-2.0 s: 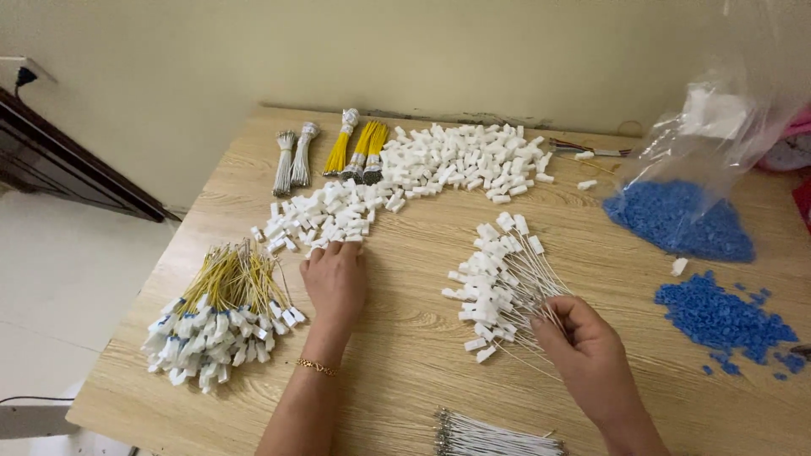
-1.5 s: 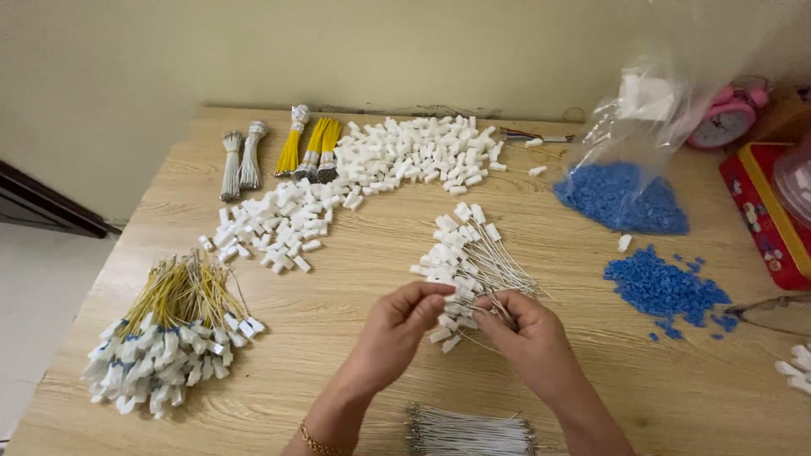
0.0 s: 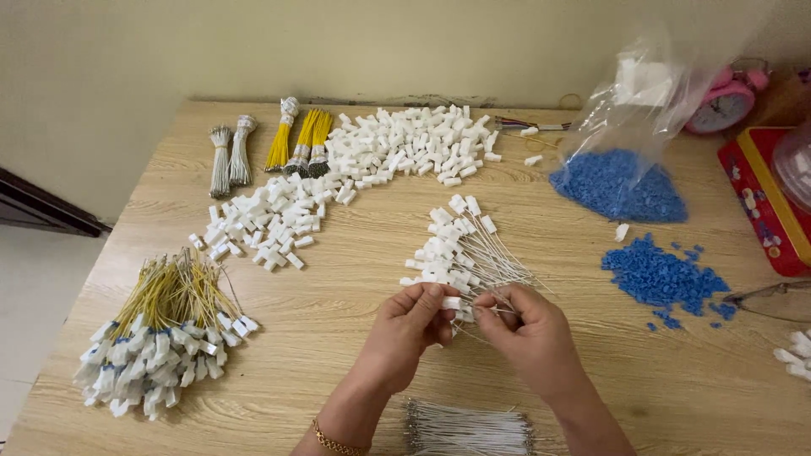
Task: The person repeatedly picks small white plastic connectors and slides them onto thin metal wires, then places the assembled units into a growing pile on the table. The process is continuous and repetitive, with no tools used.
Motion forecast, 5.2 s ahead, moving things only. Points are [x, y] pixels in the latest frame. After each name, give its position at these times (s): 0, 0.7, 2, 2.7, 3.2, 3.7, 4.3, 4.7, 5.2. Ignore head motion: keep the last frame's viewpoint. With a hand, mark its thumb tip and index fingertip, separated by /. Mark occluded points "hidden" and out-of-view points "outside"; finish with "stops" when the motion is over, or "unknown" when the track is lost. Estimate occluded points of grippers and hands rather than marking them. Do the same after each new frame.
bunch of thin white wires: [499, 308] [489, 314] [497, 288] [491, 314] [491, 304] [497, 298] [494, 304] [491, 304] [488, 308]
left hand: [437, 290]/[456, 298] [439, 290]/[453, 300] [303, 260]/[290, 253] [452, 304]/[456, 300] [456, 305]/[461, 304] [446, 297]/[457, 284] [435, 285]/[440, 282] [444, 291]/[447, 286] [450, 294]/[453, 292]
right hand: [482, 316]/[481, 308] [469, 323]/[477, 316] [492, 300]/[490, 288] [477, 320]/[475, 317] [478, 310]/[472, 306] [485, 302]/[482, 309] [478, 310]/[481, 313] [474, 309]/[481, 310] [474, 308]/[482, 305]

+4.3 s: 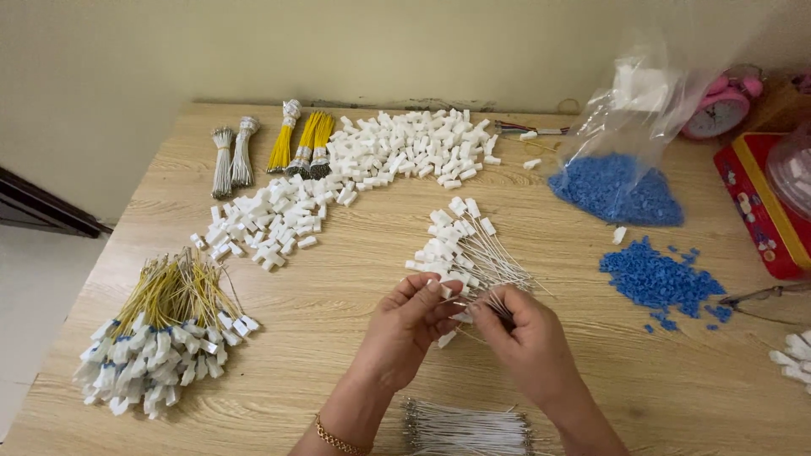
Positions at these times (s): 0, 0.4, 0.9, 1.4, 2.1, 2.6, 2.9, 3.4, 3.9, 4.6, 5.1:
small white plastic connector: hidden hidden hidden hidden [275, 268] [275, 268] [275, 268] [275, 268] [275, 268] [275, 268] [332, 281]
left hand: [434, 285]/[438, 282] [443, 291]/[445, 287] [449, 295]/[452, 293] [322, 260]/[295, 236] [403, 285]/[405, 272] [447, 303]/[453, 289] [447, 298]/[452, 287] [453, 303]/[458, 291] [448, 300]/[452, 291] [352, 261]/[338, 244] [282, 265]/[279, 260]
right hand: [476, 311]/[479, 314] [472, 310]/[480, 311] [473, 309]/[480, 306] [490, 303]/[485, 296] [482, 310]/[479, 309] [480, 318]/[484, 314] [479, 321]/[483, 315] [478, 320]/[482, 307] [474, 319]/[479, 309] [485, 314]/[481, 300] [494, 311]/[493, 305]

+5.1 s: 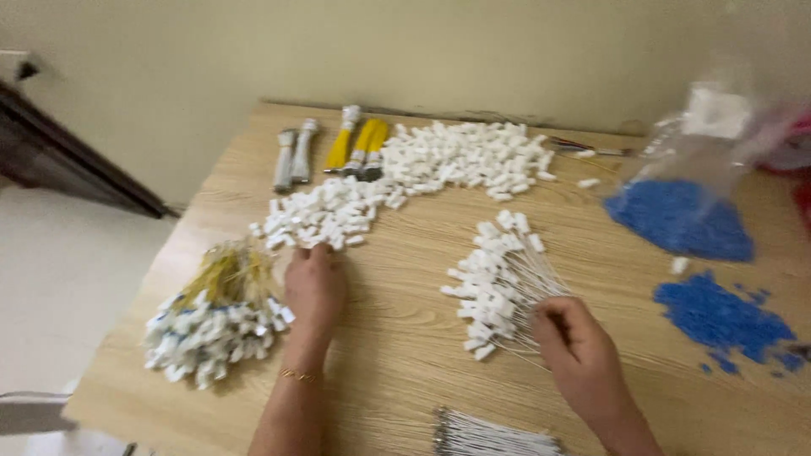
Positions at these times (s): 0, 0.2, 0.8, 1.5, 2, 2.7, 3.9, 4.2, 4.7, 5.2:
bunch of thin white wires: [547, 314] [547, 322] [537, 329] [532, 333] [531, 331] [538, 320] [544, 327] [537, 330] [536, 333] [531, 335]
small white plastic connector: [377, 279] [402, 287] [491, 316] [500, 319] [500, 317] [508, 317] hidden hidden hidden hidden
small white plastic connector: hidden hidden hidden hidden hidden hidden [440, 279] [489, 311] [477, 302] [499, 319]
left hand: [329, 260]/[327, 255] [360, 273]/[363, 255] [495, 324]/[499, 310] [494, 322]/[500, 313] [493, 321]/[499, 311] [501, 319]/[506, 312] [440, 283]/[435, 272] [490, 322]/[494, 305] [487, 310]/[488, 296] [489, 300]/[490, 301]
right hand: [537, 325]/[536, 319] [526, 326]/[522, 320] [520, 336]/[521, 326] [516, 337]/[518, 325] [519, 335]/[522, 326] [526, 329]/[526, 324] [522, 333]/[525, 327] [520, 334]/[521, 327] [519, 337]/[521, 328] [518, 340]/[524, 330]

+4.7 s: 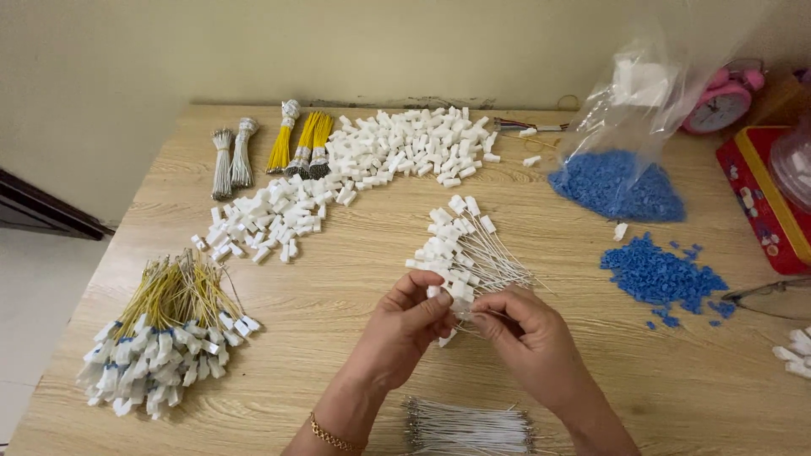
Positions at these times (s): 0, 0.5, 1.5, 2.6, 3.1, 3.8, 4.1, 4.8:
small white plastic connector: [433, 291] [456, 306] [458, 294] hidden hidden hidden hidden hidden
left hand: [443, 298]/[444, 284] [446, 289]/[447, 290] [456, 291]/[450, 291] [402, 288]/[407, 282] [442, 306]/[448, 291] [446, 311]/[448, 296] [447, 310]/[450, 297] [416, 288]/[410, 266]
right hand: [476, 321]/[477, 312] [474, 325]/[479, 314] [476, 320]/[477, 308] [472, 325]/[471, 314] [478, 321]/[477, 311] [477, 320]/[473, 306] [473, 324]/[478, 317] [477, 320]/[481, 296]

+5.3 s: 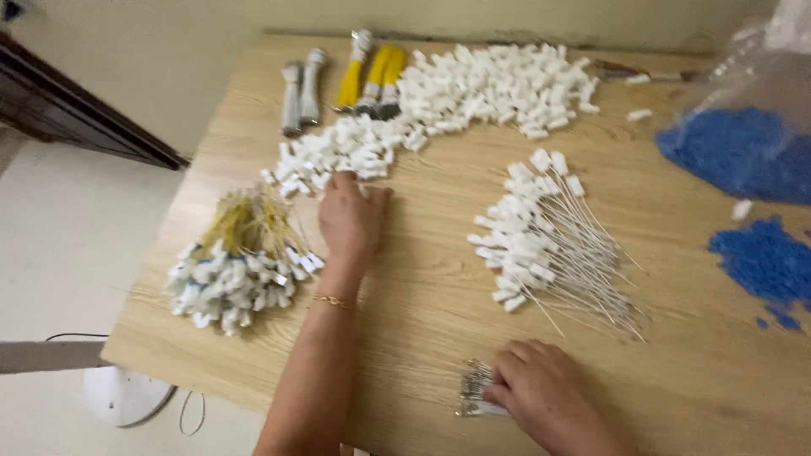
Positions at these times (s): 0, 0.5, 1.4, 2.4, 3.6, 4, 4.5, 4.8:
bunch of thin white wires: hidden [494, 387] [556, 311] [592, 308] [575, 323] [571, 320] [573, 285] [603, 275]
small white plastic connector: hidden hidden hidden [523, 299] [535, 312] [538, 311] hidden hidden
left hand: [384, 191]/[352, 178] [373, 187]/[363, 180] [503, 300]/[511, 285] [514, 301]/[520, 293] [520, 305]/[530, 304] [526, 303]/[534, 307] [455, 231]/[447, 214] [370, 188]/[371, 159]
right hand: [486, 397]/[501, 380] [498, 393]/[508, 376] [544, 323]/[546, 323] [568, 314]/[559, 307] [557, 336]/[564, 321] [558, 328]/[564, 316] [569, 294]/[563, 284] [600, 285]/[587, 272]

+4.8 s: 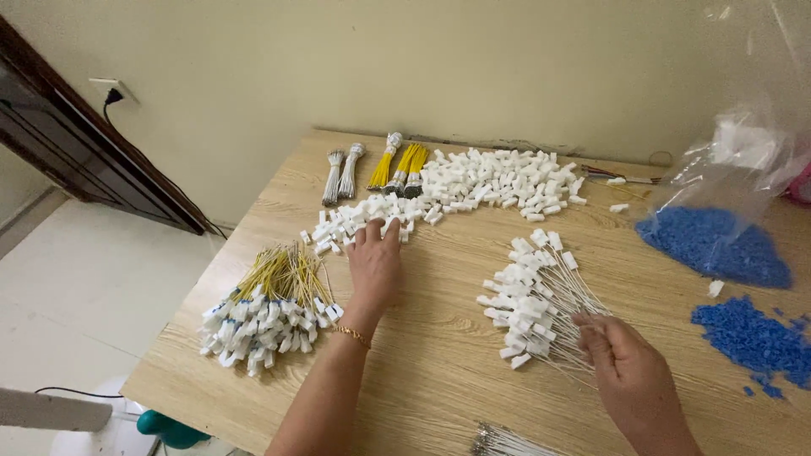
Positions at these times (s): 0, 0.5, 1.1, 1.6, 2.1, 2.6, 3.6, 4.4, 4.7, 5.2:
bunch of thin white wires: [590, 324] [598, 344] [590, 351] [593, 348] [585, 354] [579, 353] [573, 327] [575, 350] [580, 351] [584, 349]
small white plastic connector: hidden hidden hidden [541, 340] [541, 338] [541, 338] hidden [527, 398] stops
left hand: [393, 244]/[396, 221] [406, 244]/[406, 238] [547, 336]/[554, 334] [532, 324]/[544, 315] [528, 320]/[534, 330] [531, 320]/[533, 329] [461, 262]/[441, 241] [495, 300]/[506, 285] [537, 330]/[546, 330] [543, 339]/[551, 324]
right hand: [589, 332]/[578, 323] [574, 347]/[580, 346] [569, 353]/[567, 349] [570, 353]/[568, 343] [561, 357]/[569, 348] [561, 357]/[570, 350] [574, 340]/[569, 324] [555, 356]/[552, 358] [559, 355]/[558, 355] [559, 350]/[558, 350]

